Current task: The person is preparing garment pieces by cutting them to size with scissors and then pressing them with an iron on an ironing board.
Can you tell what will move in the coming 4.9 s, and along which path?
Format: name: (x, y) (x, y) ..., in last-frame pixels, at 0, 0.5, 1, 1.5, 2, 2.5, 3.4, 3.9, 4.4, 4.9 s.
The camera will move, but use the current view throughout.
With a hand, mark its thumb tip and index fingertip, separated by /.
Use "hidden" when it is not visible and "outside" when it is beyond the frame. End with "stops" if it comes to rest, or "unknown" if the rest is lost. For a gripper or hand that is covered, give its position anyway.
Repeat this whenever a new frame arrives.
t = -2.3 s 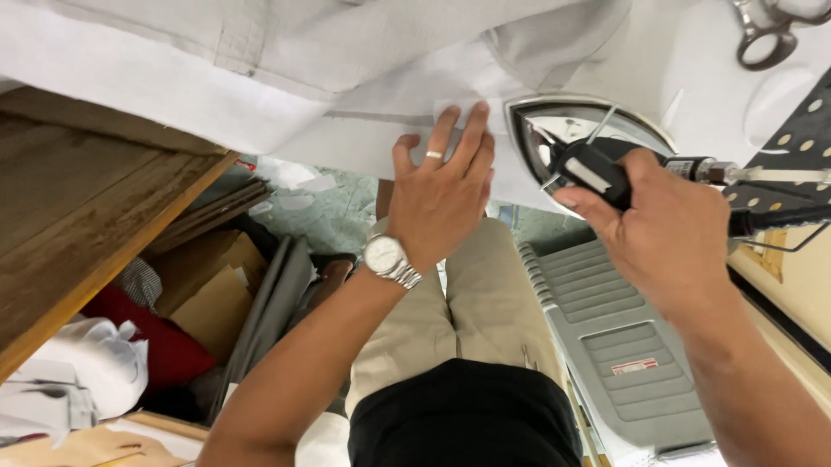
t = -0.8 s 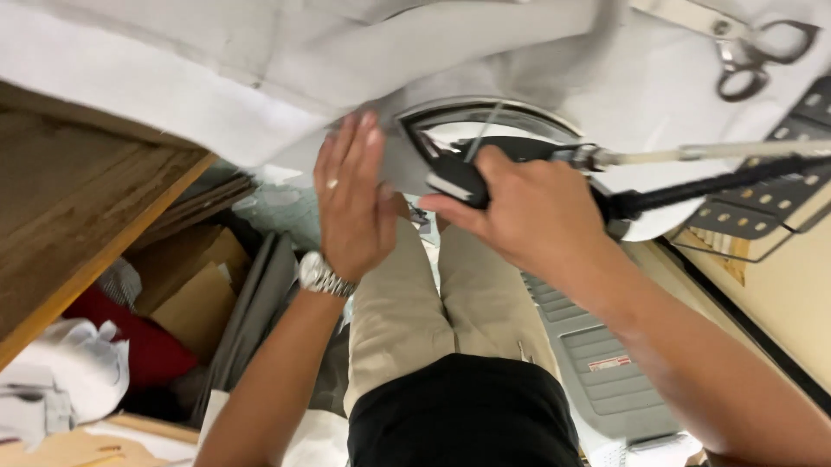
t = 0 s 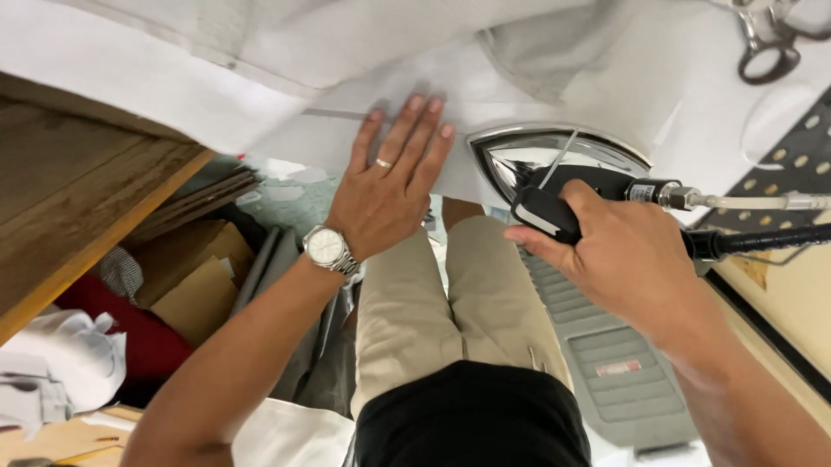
steam iron with black handle: (571, 179) (572, 146) (560, 141) (513, 132) (504, 133) (497, 131) (524, 137) (573, 177) (552, 135) (501, 128)
left hand: (415, 167)/(451, 126) (463, 188)/(452, 121) (454, 184)/(439, 118) (380, 140)/(348, 94) (376, 141)/(355, 100) (365, 164)/(334, 114) (401, 193)/(374, 147) (459, 148)/(446, 95) (438, 151)/(429, 98) (340, 148)/(301, 107)
right hand: (515, 240)/(575, 203) (518, 207)/(584, 184) (503, 203)/(565, 176) (445, 197)/(519, 162) (457, 199)/(512, 155) (465, 183)/(525, 151) (480, 193)/(540, 155) (540, 231)/(593, 205) (508, 194)/(568, 159) (454, 190)/(514, 152)

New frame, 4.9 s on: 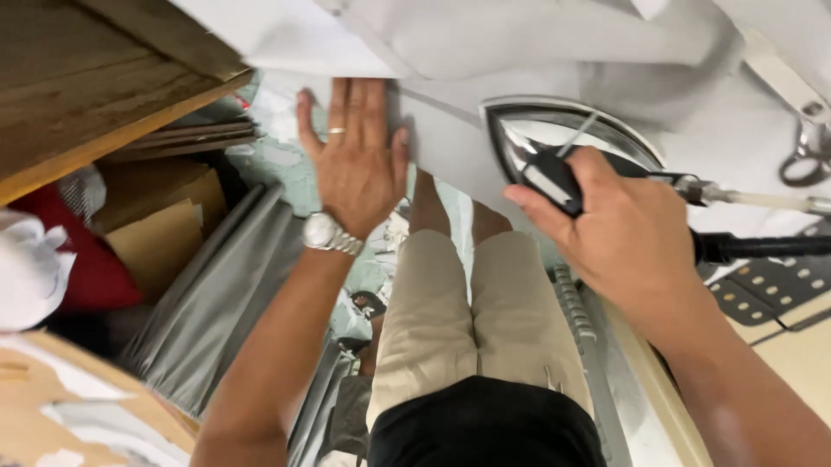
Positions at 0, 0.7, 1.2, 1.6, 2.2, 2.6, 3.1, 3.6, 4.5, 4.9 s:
steam iron with black handle: (578, 153) (564, 146) (614, 198) (576, 160) (571, 155) (529, 136) (623, 207) (629, 193) (553, 139) (571, 158)
left hand: (407, 123)/(380, 70) (423, 131)/(444, 75) (512, 179)/(520, 120) (455, 142)/(449, 83) (423, 127)/(419, 73) (392, 160)/(385, 103) (474, 163)/(519, 132) (491, 160)/(524, 129) (402, 168)/(428, 131) (355, 180)/(363, 146)
right hand: (516, 198)/(577, 179) (504, 183)/(570, 168) (579, 238)/(634, 225) (520, 191)/(583, 184) (509, 189)/(562, 173) (450, 170)/(521, 156) (600, 237)/(646, 229) (604, 229)/(650, 222) (485, 182)/(554, 161) (505, 199)/(565, 187)

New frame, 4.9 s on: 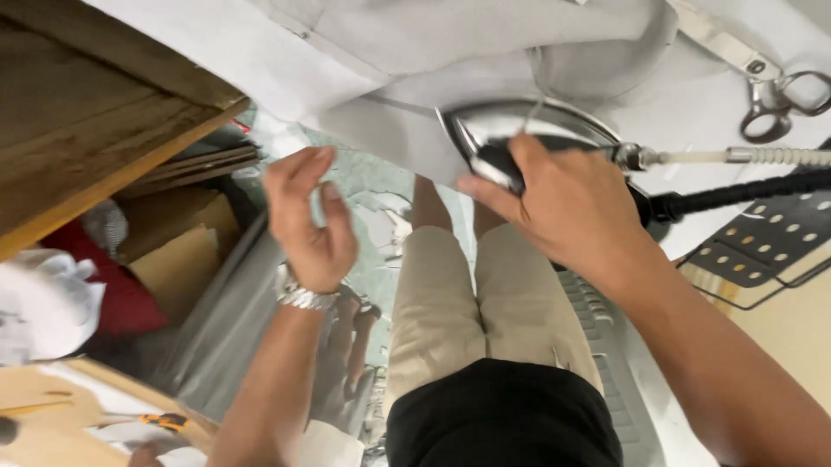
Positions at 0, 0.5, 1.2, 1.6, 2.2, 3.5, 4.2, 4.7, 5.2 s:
steam iron with black handle: (539, 145) (748, 307) (779, 231) stops
large metal tailor's scissors: (757, 71) (757, 71) (757, 71) (757, 71) (757, 71) (743, 66) (687, 286) (545, 425) (480, 424)
white interfacing fabric piece: hidden hidden hidden hidden hidden (404, 333) (513, 315) (504, 346) (460, 364)
left hand: (326, 186)/(328, 156) (399, 222)/(413, 203) (523, 200)/(518, 146) (519, 185)/(513, 134) outside (394, 347)/(392, 333) (507, 340)/(480, 308) (486, 356)/(465, 331) (444, 376)/(425, 353)
right hand: (470, 189)/(528, 172) (796, 305)/(782, 329) outside (621, 203)/(630, 190) (629, 229)/(637, 213) (754, 118)/(773, 90) (642, 316)/(642, 300) (538, 455)/(533, 402) (482, 451)/(488, 412)

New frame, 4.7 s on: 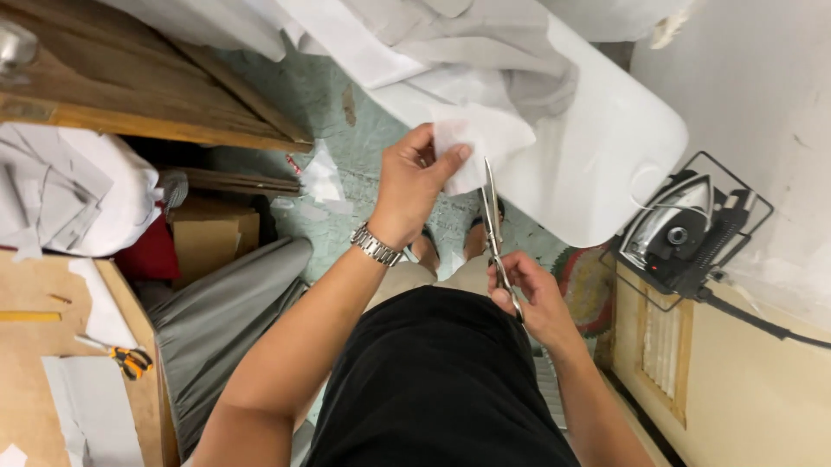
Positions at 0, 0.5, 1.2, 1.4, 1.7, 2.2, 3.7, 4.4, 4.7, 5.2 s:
large metal tailor's scissors: (495, 233) (453, 241) (514, 219) (555, 206) (616, 176) (579, 161) (471, 236) (475, 225) (482, 225) (522, 228)
white interfacing fabric piece: (475, 145) (447, 173) (507, 176) (543, 161) (559, 181) (518, 195) (440, 141) (452, 153) (461, 154) (514, 169)
left hand: (464, 149)/(456, 133) (436, 182)/(428, 164) (517, 197)/(514, 152) (549, 185)/(554, 150) (549, 182)/(552, 179) (513, 178)/(515, 151) (434, 144)/(431, 135) (450, 156)/(445, 140) (463, 165)/(456, 136) (519, 187)/(510, 143)
right hand: (489, 291)/(491, 273) (446, 298)/(455, 286) (497, 260)/(499, 261) (539, 233)/(541, 243) (595, 208)/(587, 216) (525, 218)/(542, 203) (463, 295)/(476, 277) (468, 284)/(482, 275) (476, 282)/(489, 274) (509, 286)/(518, 283)

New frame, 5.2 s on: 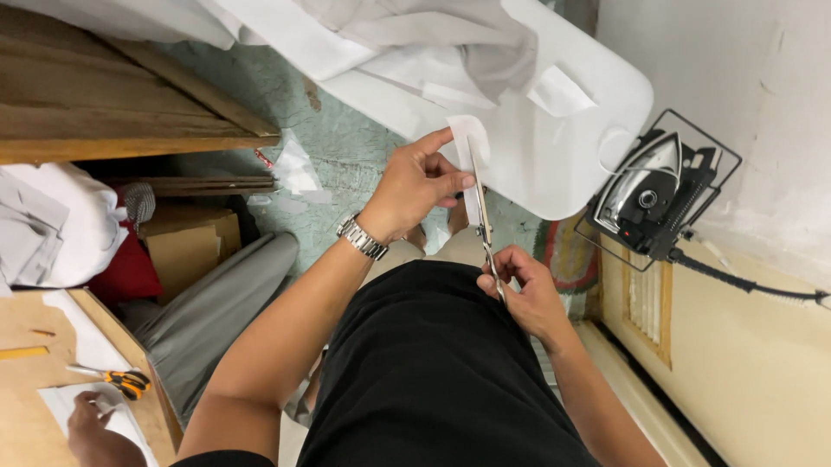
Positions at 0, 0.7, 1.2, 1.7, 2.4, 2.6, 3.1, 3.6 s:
large metal tailor's scissors: (483, 221) (571, 126) (544, 118) stops
white interfacing fabric piece: (467, 162) (449, 163) (434, 124) (407, 84) (402, 82) (402, 82) (397, 79) (413, 88)
left hand: (474, 181)/(461, 134) (449, 159)/(444, 158) (427, 145)/(416, 148) (387, 82)/(386, 78) (379, 76)/(376, 73) (376, 75)/(374, 71) (373, 84)/(369, 51) (415, 126)/(405, 86)
right hand: (477, 279)/(487, 272) (556, 160)/(570, 164) (437, 121)/(438, 107) (429, 91)/(437, 98) (430, 95)/(438, 103) (432, 97)/(438, 103) (429, 96)/(443, 98) (435, 94)/(440, 96)

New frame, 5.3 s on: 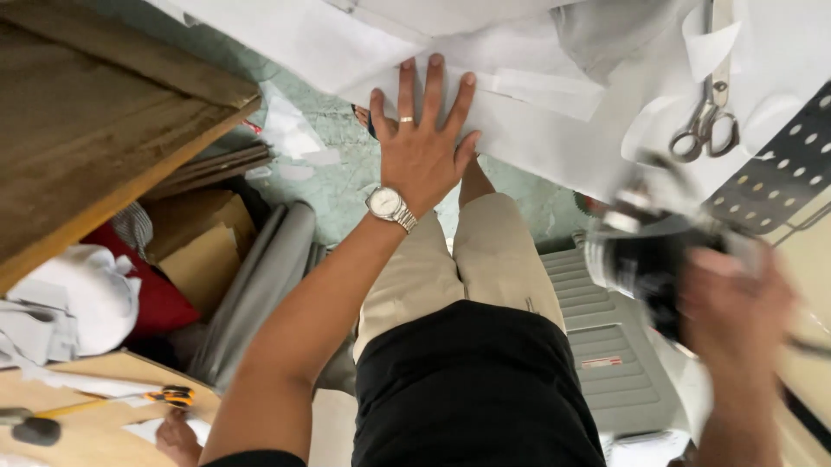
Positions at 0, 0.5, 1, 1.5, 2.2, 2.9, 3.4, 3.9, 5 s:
steam iron with black handle: (656, 253) (534, 129) (515, 116) (485, 90) (460, 85) (510, 136) (523, 101) (484, 81) (452, 79)
left hand: (485, 127)/(472, 73) (460, 122)/(452, 69) (424, 121)/(422, 76) (363, 102)/(366, 47) (325, 124)/(333, 86) (393, 120)/(417, 72) (400, 118)/(414, 61) (386, 148)/(390, 90) (369, 177)/(356, 141)
right hand: (721, 248)/(717, 262) (508, 133)/(554, 145) (475, 142)/(533, 139) (431, 129)/(501, 115) (409, 131)/(477, 103) (466, 169)/(516, 156) (479, 128)/(533, 117) (425, 124)/(495, 106) (389, 115)/(449, 104)

